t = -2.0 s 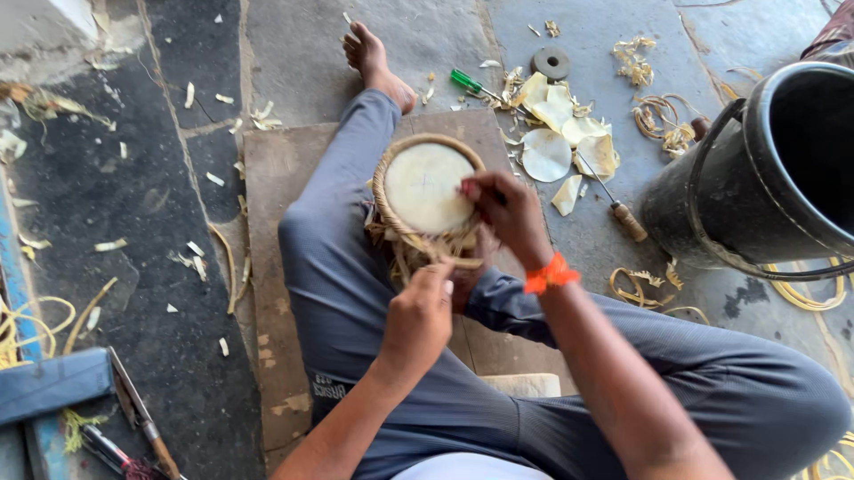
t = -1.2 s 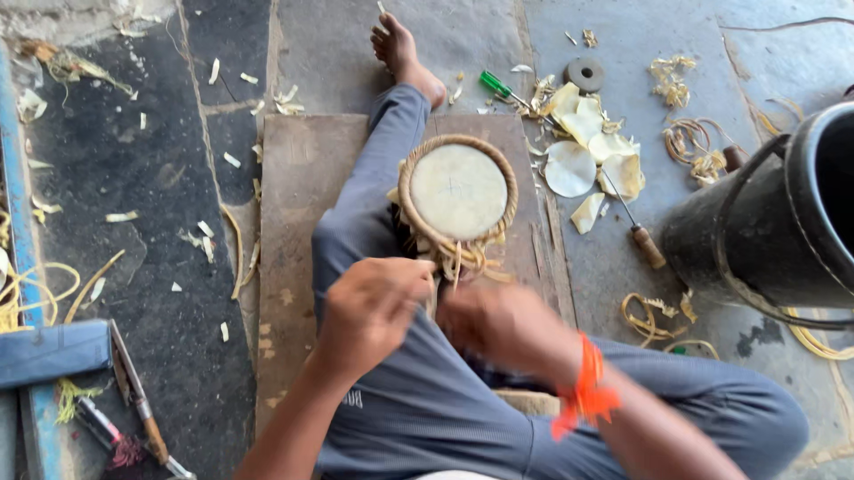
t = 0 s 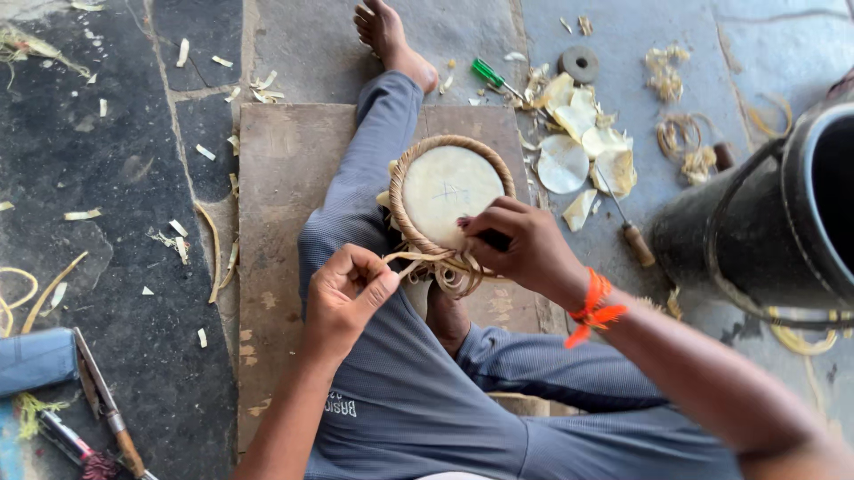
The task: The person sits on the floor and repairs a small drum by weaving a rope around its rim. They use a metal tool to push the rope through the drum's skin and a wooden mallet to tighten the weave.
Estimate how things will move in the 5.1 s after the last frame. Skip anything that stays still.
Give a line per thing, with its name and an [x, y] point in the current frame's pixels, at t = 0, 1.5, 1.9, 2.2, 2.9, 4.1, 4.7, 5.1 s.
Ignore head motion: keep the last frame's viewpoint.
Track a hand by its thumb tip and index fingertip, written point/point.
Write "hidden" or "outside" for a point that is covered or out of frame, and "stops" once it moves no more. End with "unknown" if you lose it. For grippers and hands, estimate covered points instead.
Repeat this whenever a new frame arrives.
small drum with braided rim: [452, 200] [460, 205] [457, 202] [463, 204] [479, 214] [483, 203] [454, 228] [472, 201]
rawhide lacing strip: [420, 260] [481, 275] [463, 279] [473, 270] [478, 284] [489, 279] [459, 297] [469, 271]
red and black cloth: [488, 237] [524, 304] [496, 288] [514, 280] [472, 328] [470, 313] [440, 343] hidden
left hand: [393, 274]/[383, 275] [459, 258]/[441, 254] [453, 245]/[437, 248] [469, 265]/[449, 250] [462, 267]/[468, 263] [468, 271]/[470, 267] [438, 273]/[450, 267] [468, 297]/[463, 283]
right hand: [472, 246]/[471, 236] [522, 294]/[522, 292] [501, 262]/[498, 267] [514, 267]/[511, 272] [474, 284]/[465, 275] [476, 270]/[473, 265] [449, 283]/[443, 283] [472, 297]/[472, 296]

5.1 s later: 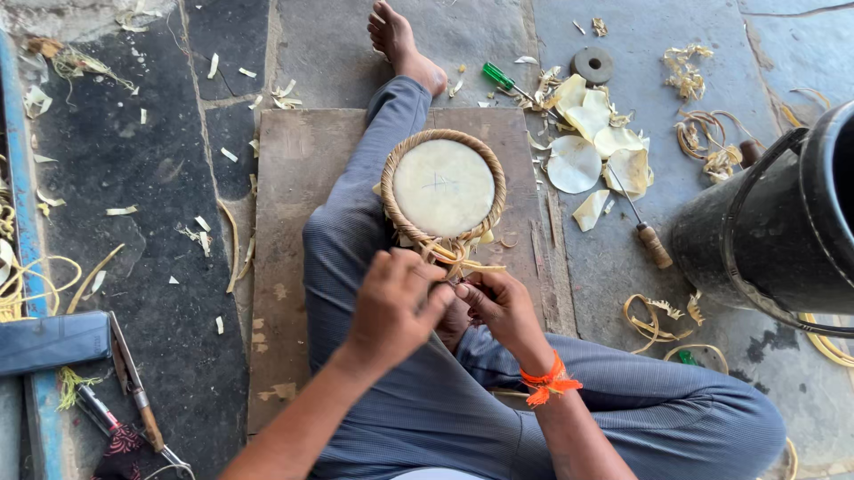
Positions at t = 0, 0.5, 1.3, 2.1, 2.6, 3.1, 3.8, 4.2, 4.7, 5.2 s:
small drum with braided rim: [443, 192] [433, 204] [440, 205] [420, 212] [433, 196] [434, 192] [443, 193] [443, 188] [436, 188] [442, 193]
rawhide lacing strip: [451, 261] [439, 268] [433, 262] [440, 273] [456, 256] [454, 247] [472, 254] [470, 252] [461, 266] [463, 257]
red and black cloth: hidden hidden hidden [464, 371] [436, 300] [444, 313] [450, 299] [520, 292] [474, 266] hidden
left hand: [444, 283]/[437, 270] [430, 241]/[419, 240] [422, 284]/[420, 268] [430, 280]/[424, 277] [436, 271]/[441, 250] [451, 218]/[439, 221] [444, 256]/[462, 233] [443, 252]/[462, 229] [441, 250]/[447, 250] [449, 265]/[450, 259]
right hand: [459, 288]/[461, 288] [428, 291]/[436, 288] [469, 260]/[469, 250] [473, 363]/[463, 352] [448, 277]/[439, 249] [456, 269]/[446, 287] [458, 296]/[447, 269] [494, 292]/[511, 277] [465, 270]/[465, 268] [488, 266]/[482, 232]

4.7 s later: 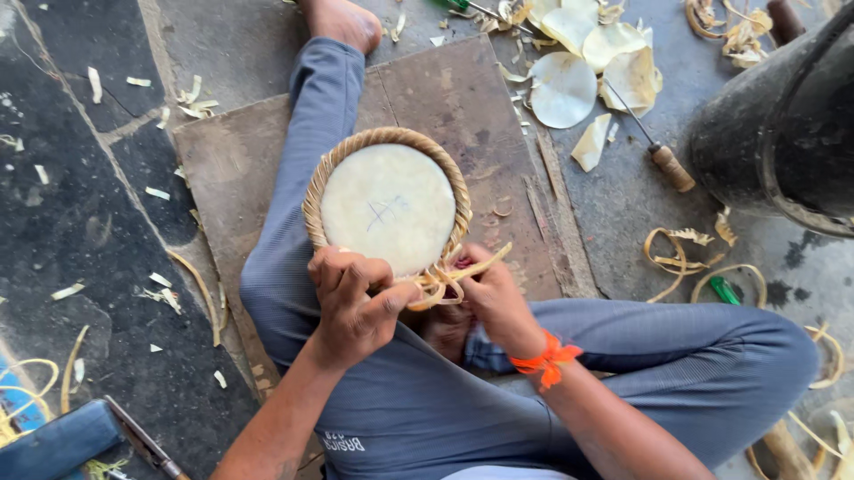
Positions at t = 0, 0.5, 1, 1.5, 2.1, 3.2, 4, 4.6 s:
small drum with braided rim: [388, 209] [398, 209] [399, 212] [394, 211] [390, 232] [389, 219] stops
rawhide lacing strip: [443, 280] [439, 293] [438, 301] [442, 289] [441, 305] [496, 299] [427, 303] [422, 296]
red and black cloth: [460, 261] hidden hidden hidden [475, 315] [655, 370] [434, 320] [429, 360]
left hand: [413, 284]/[419, 290] [426, 298]/[424, 300] [426, 295]/[427, 287] [432, 294]/[425, 285] [428, 315]/[415, 296] [432, 299]/[412, 286] [423, 339]/[417, 334] [401, 274]/[405, 270]
right hand: [451, 270]/[451, 263] [471, 298]/[456, 265] [471, 320]/[466, 299] [481, 283]/[477, 258] [456, 325]/[462, 314] [626, 317]/[657, 353] [436, 311]/[418, 285] [440, 292]/[437, 331]

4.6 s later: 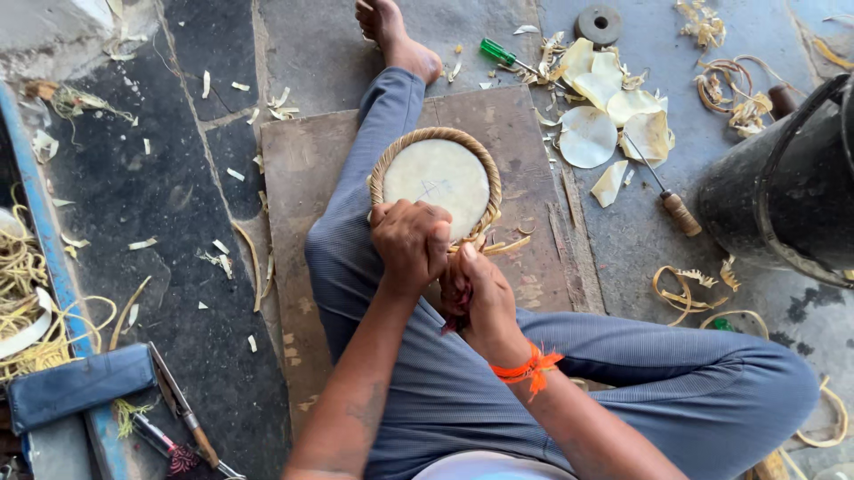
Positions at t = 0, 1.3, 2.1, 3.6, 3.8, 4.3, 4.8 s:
small drum with braided rim: [435, 192] [440, 180] [430, 176] [440, 175] [432, 163] [437, 168] [439, 163]
rawhide lacing strip: [456, 248] [465, 259] [461, 247] [497, 261] [463, 274] [485, 231] [470, 235]
red and black cloth: [454, 309] hidden hidden hidden [452, 304] [616, 280] [616, 280]
awl with wooden handle: [669, 197] [669, 197] [669, 197] [669, 197] [669, 197] [669, 197] [639, 237]
left hand: [446, 217]/[446, 224] [455, 243]/[464, 223] [450, 242]/[456, 227] [470, 245]/[458, 219] [476, 241]/[463, 214] [472, 230]/[472, 217] [456, 214]/[460, 202]
right hand: [470, 252]/[463, 286] [493, 284]/[525, 289] [473, 279]/[464, 256] [538, 317]/[539, 320] [434, 380]/[443, 363] [630, 231]/[643, 210] [638, 259]/[643, 250]

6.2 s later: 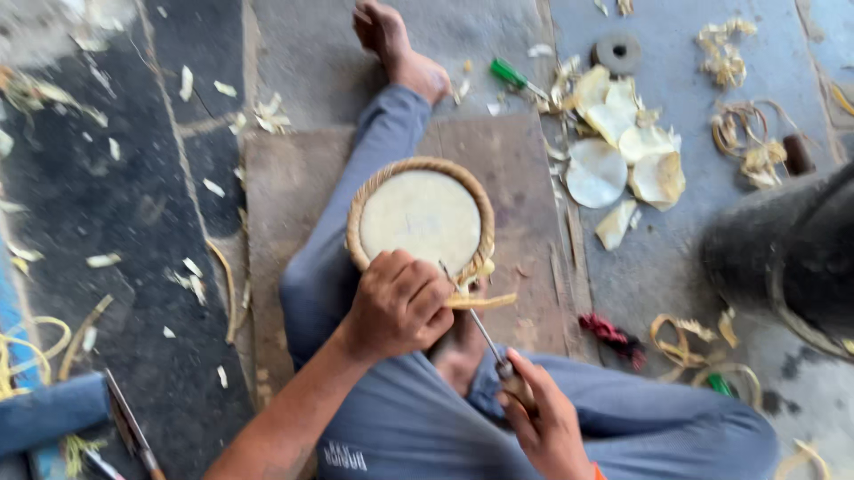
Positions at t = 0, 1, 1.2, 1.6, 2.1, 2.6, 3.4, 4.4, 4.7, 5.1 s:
small drum with braided rim: [420, 224] [420, 239] [423, 242] [410, 238] [427, 255] [427, 255] [427, 255] [420, 200] stops
rawhide lacing strip: [464, 296] [445, 306] [440, 313] [433, 311] [435, 337] [440, 340] [482, 391] [442, 285] stops
awl with wooden handle: [506, 369] [471, 358] [462, 314] [462, 325] stops
left hand: [447, 293]/[442, 284] [428, 303]/[417, 289] [425, 295]/[430, 292] [418, 289]/[414, 289] [424, 336]/[417, 331] [431, 340]/[440, 317] [487, 402]/[496, 385] [428, 275]/[423, 254] stops
right hand: [500, 398]/[507, 352] [477, 357]/[481, 325] [448, 341]/[453, 315] [475, 360]/[474, 350] [430, 386]/[436, 337] [440, 364]/[431, 344] [496, 411]/[504, 395] [539, 271]/[498, 250] [548, 263]/[534, 243] [529, 260]/[509, 245]

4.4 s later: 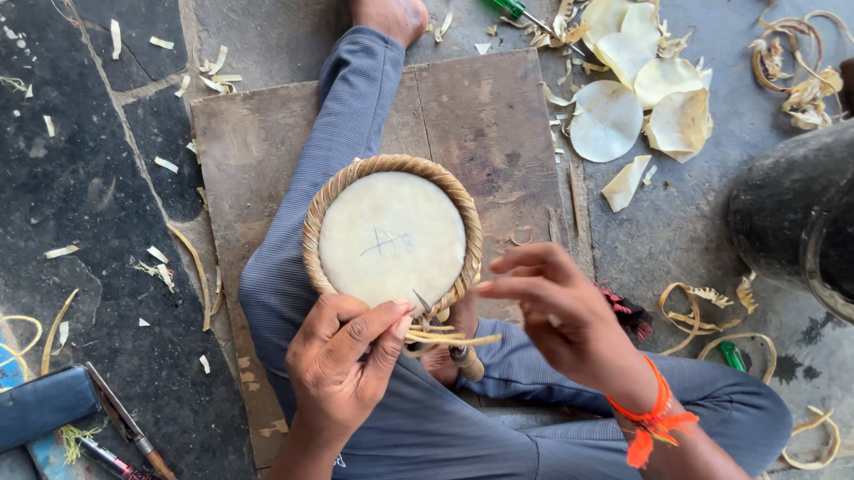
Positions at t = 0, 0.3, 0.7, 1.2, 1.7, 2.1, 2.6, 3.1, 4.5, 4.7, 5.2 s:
small drum with braided rim: [392, 240] [391, 243] [388, 245] [392, 244] [385, 244] [384, 249] [398, 262] [397, 283] [384, 276] [394, 277] [382, 285]
rawhide lacing strip: [420, 333] [421, 335] [421, 334] [427, 334] [420, 311] [424, 312] [416, 304] [426, 368] [411, 357] [414, 359] [420, 344]
red and black cloth: [627, 315] [627, 315] [627, 315] [627, 315] [627, 315] [627, 315] [627, 315] [627, 315] [577, 280] [523, 405] [425, 376]
awl with wooden handle: [458, 351] [458, 351] [458, 351] [458, 351] [458, 351] [458, 351] [458, 351] [474, 361] [626, 268] [636, 309] [636, 309]
left hand: [406, 320]/[399, 300] [405, 321]/[401, 303] [407, 313]/[403, 297] [411, 311]/[404, 293] [413, 305]/[404, 294] [418, 304]/[409, 298] [404, 337]/[384, 337] [407, 307]/[404, 303] [383, 340]/[373, 315] [392, 337]/[387, 307] [410, 385]/[413, 371]
right hand: [535, 304]/[486, 289] [547, 290]/[530, 273] [524, 292]/[500, 280] [518, 300]/[481, 286] [430, 306]/[415, 282] [429, 299]/[424, 286] [462, 289]/[466, 279] [484, 397]/[476, 366] [585, 297]/[590, 289] [538, 416]/[524, 404] [426, 349]/[416, 323]

